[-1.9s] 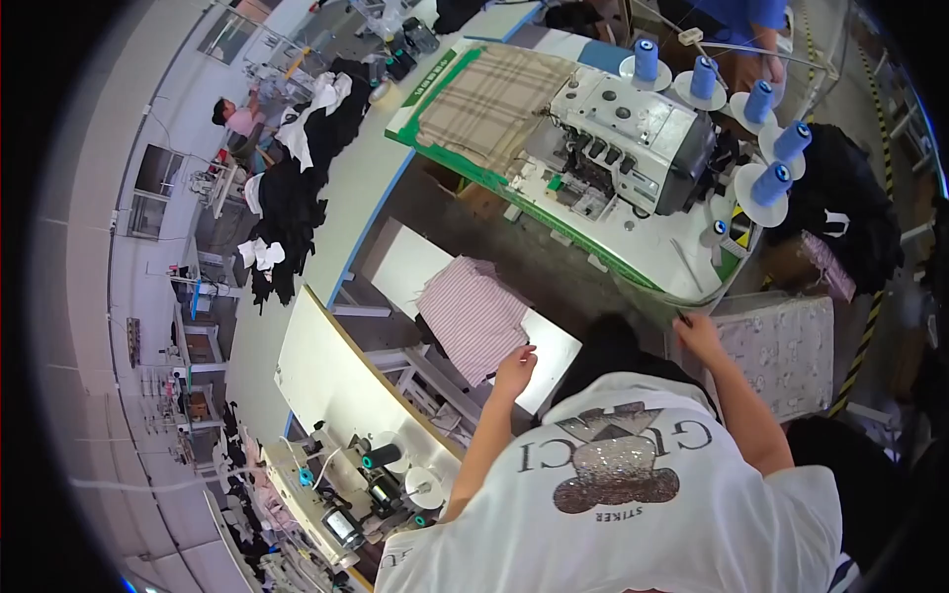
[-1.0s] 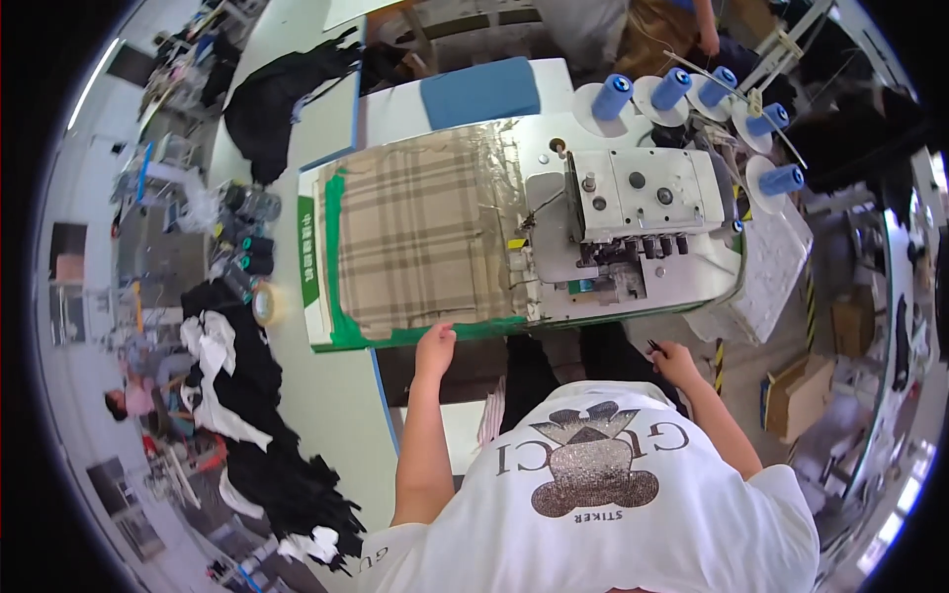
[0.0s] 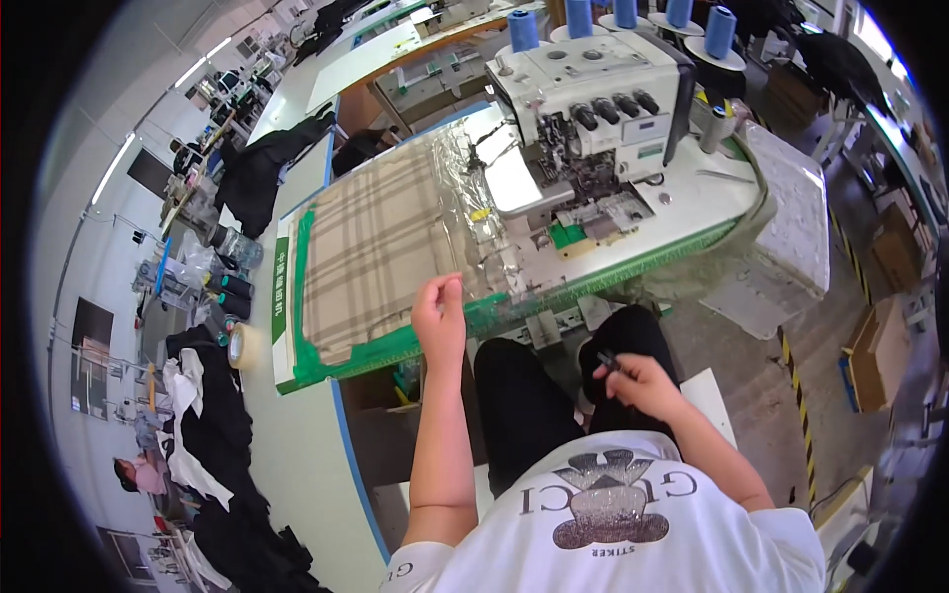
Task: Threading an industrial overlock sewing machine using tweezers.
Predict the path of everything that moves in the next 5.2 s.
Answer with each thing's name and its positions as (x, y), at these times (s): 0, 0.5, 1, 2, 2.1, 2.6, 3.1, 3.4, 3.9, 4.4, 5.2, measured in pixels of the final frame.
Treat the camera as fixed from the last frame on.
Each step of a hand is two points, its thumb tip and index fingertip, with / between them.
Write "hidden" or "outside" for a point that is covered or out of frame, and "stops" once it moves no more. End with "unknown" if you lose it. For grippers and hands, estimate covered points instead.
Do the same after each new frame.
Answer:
black thread snips: (609, 363) (629, 355) (632, 243) (642, 224) (676, 214) (693, 190) stops
curved metal tweezers: (725, 175) (725, 175) (725, 175) (725, 175) (725, 175) (710, 176) (715, 202) (602, 172) (575, 163) (565, 153) (563, 150)
left hand: (453, 279)/(457, 279) (536, 178)/(526, 183) (545, 202)/(537, 206) (546, 211)/(545, 204) (542, 208)/(541, 201) (536, 204)/(532, 196) (520, 170)/(515, 167) (524, 159)/(521, 155) stops
right hand: (610, 380)/(599, 378) (620, 370)/(610, 367) (604, 255)/(598, 252) (620, 236)/(613, 238) (661, 217)/(657, 219) (725, 183)/(722, 178) (699, 192)/(701, 188) (615, 194)/(620, 189) (589, 186)/(600, 186) (583, 179)/(589, 177) (586, 168)/(593, 170)

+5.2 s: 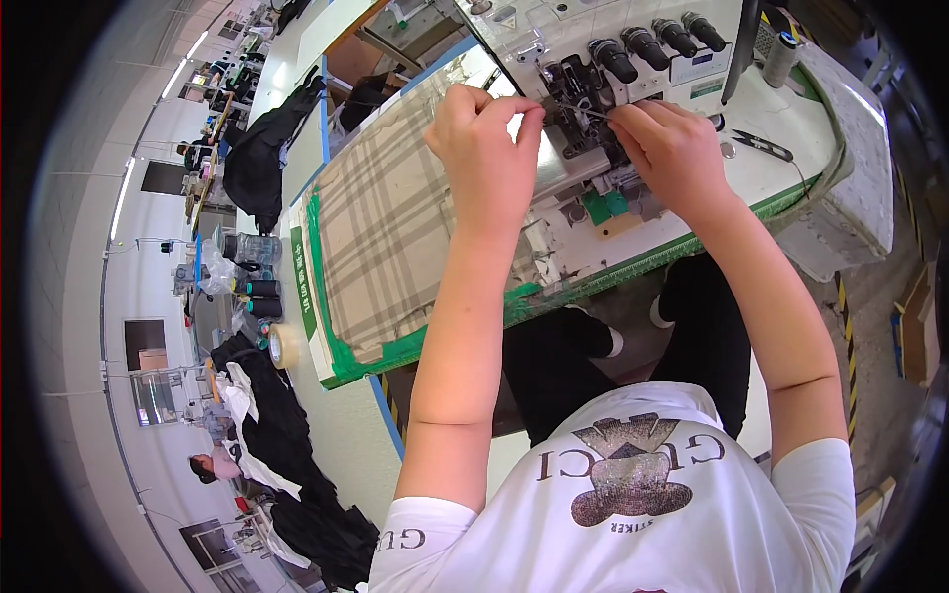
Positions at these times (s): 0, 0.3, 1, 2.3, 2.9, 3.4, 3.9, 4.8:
curved metal tweezers: (587, 113) (590, 113) (592, 114) (597, 123) (591, 136) (603, 180) (595, 181) (616, 154)
left hand: (538, 116)/(531, 111) (541, 116)/(533, 112) (541, 115)/(534, 110) (535, 115)/(531, 112) (529, 119)/(524, 118) (537, 153)/(530, 155) (537, 146)/(530, 148) (533, 129)/(528, 124)
right hand: (624, 126)/(634, 131) (619, 126)/(632, 128) (613, 127)/(626, 130) (613, 135)/(626, 135) (618, 152)/(628, 149) (617, 196)/(613, 201) (609, 211)/(606, 217) (609, 202)/(610, 204)

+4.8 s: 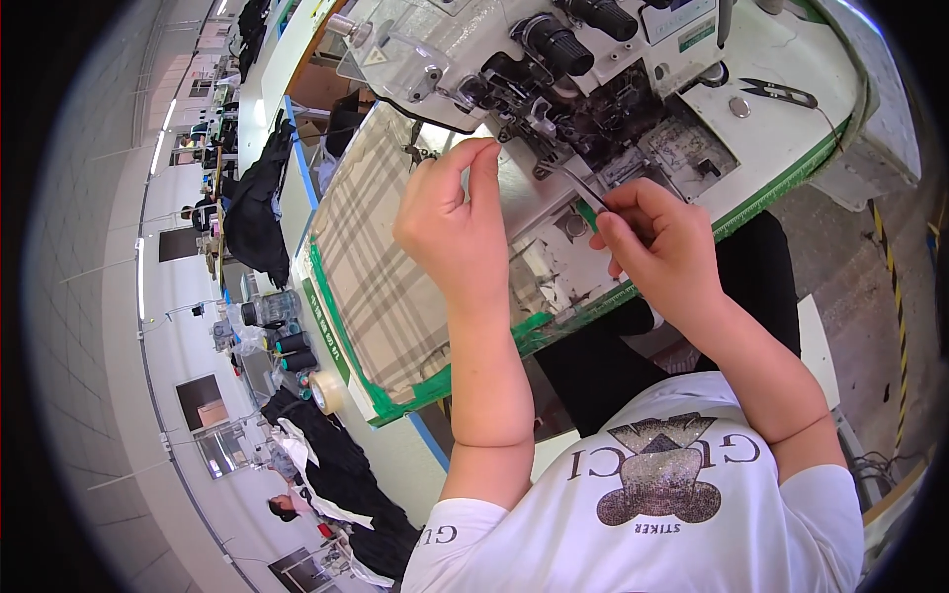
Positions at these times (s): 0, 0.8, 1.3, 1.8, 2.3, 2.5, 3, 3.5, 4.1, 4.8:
curved metal tweezers: (587, 190) (583, 190) (575, 183) (538, 188) (523, 134) (530, 143) (591, 184) (587, 135) (601, 135) (590, 140)
left hand: (489, 151)/(481, 148) (484, 145)/(477, 141) (482, 146)/(477, 141) (422, 167)/(424, 168) (431, 166)/(439, 166) (447, 159)/(452, 159) (496, 163)/(484, 162) (509, 136)/(496, 136) stops
right hand: (605, 216)/(607, 216) (600, 217)/(602, 215) (588, 204)/(581, 213) (558, 149)/(553, 144) (545, 118)/(548, 122) (544, 116)/(546, 116) (594, 213)/(617, 183) (619, 153)/(610, 134) (629, 153)/(627, 138) (620, 161)/(614, 142)

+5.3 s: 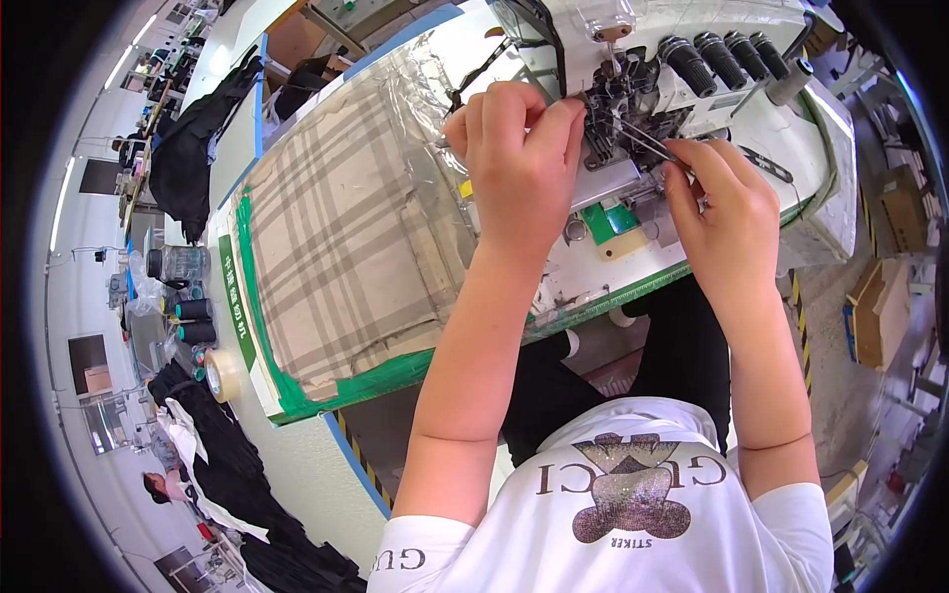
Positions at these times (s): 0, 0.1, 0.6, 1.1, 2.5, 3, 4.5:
curved metal tweezers: (652, 144) (653, 142) (657, 138) (631, 130) (642, 113) stops
left hand: (577, 116)/(574, 110) (576, 116)/(571, 115) (584, 115)/(581, 112) (577, 114)/(572, 116) (574, 99)/(568, 103) (572, 108)/(566, 109) (560, 108)/(554, 111)
right hand: (670, 169)/(672, 155) (672, 164)/(674, 151) (680, 164)/(684, 151) (663, 153)/(666, 145) (668, 132)/(668, 126) (667, 134)/(672, 132) (666, 134)/(663, 118)

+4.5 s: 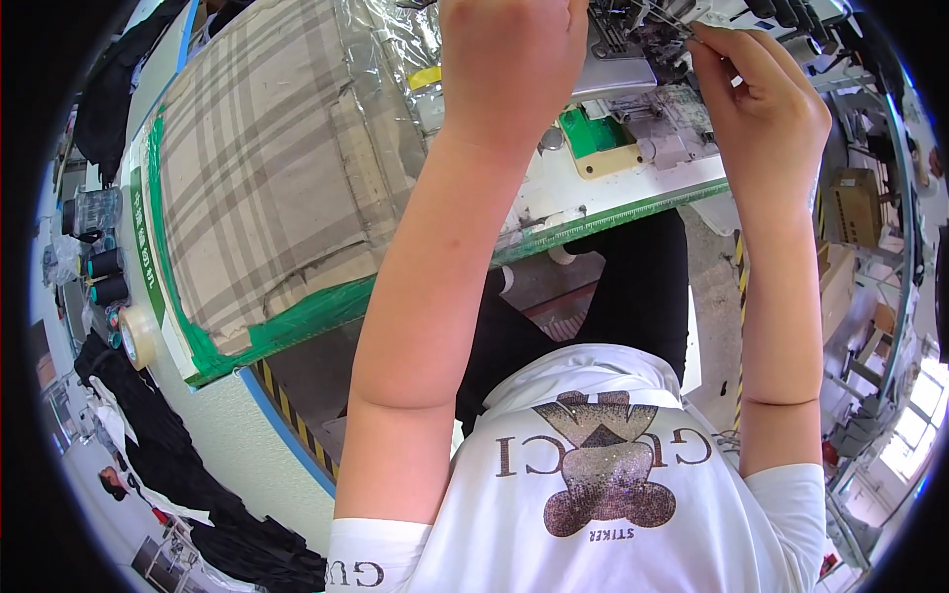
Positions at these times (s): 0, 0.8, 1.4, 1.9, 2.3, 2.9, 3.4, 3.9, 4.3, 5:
curved metal tweezers: (675, 22) (689, 27) (704, 39) (683, 29) (684, 31) (686, 31) (697, 40) (695, 39) (690, 39) (679, 29)
right hand: (697, 45)/(699, 27) (700, 42)/(708, 29) (712, 55)/(718, 38) (719, 66)/(714, 54) (716, 69)/(715, 54) (714, 59)/(714, 49) (705, 55)/(711, 36) (721, 66)/(727, 59) (719, 70)/(728, 71) (709, 61)/(714, 53)

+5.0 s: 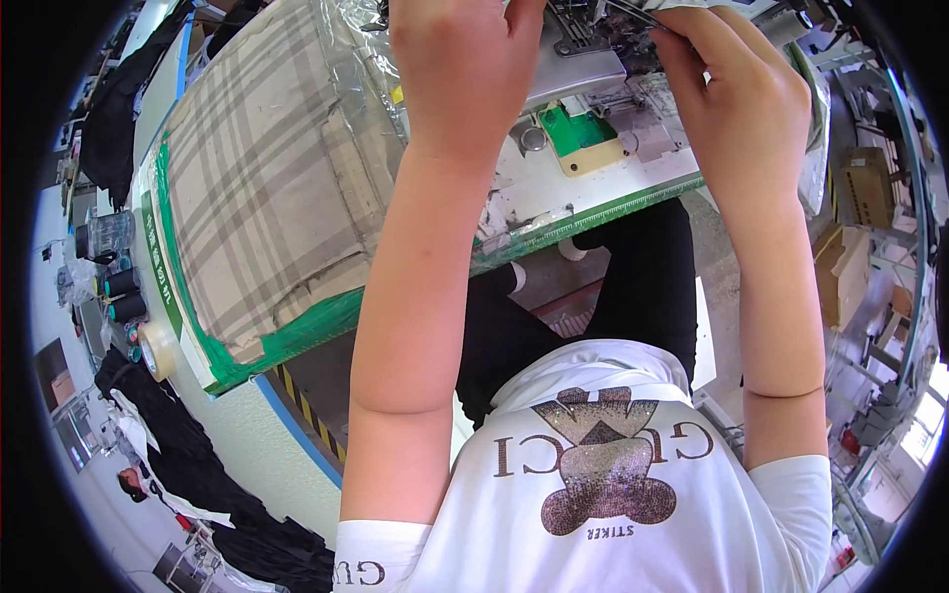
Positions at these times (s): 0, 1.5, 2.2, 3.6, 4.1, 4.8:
curved metal tweezers: (641, 15) (654, 20) (668, 160) (724, 232) (718, 195) (690, 199)
left hand: outside outside (575, 129)/(594, 133) (614, 226)/(621, 224) (626, 352)/(622, 344) (603, 199)/(615, 198)
right hand: (676, 44)/(680, 35) (688, 53)/(693, 47) (684, 183)/(691, 168) (699, 236)/(687, 237) (696, 196)/(686, 174) (687, 218)/(700, 202)

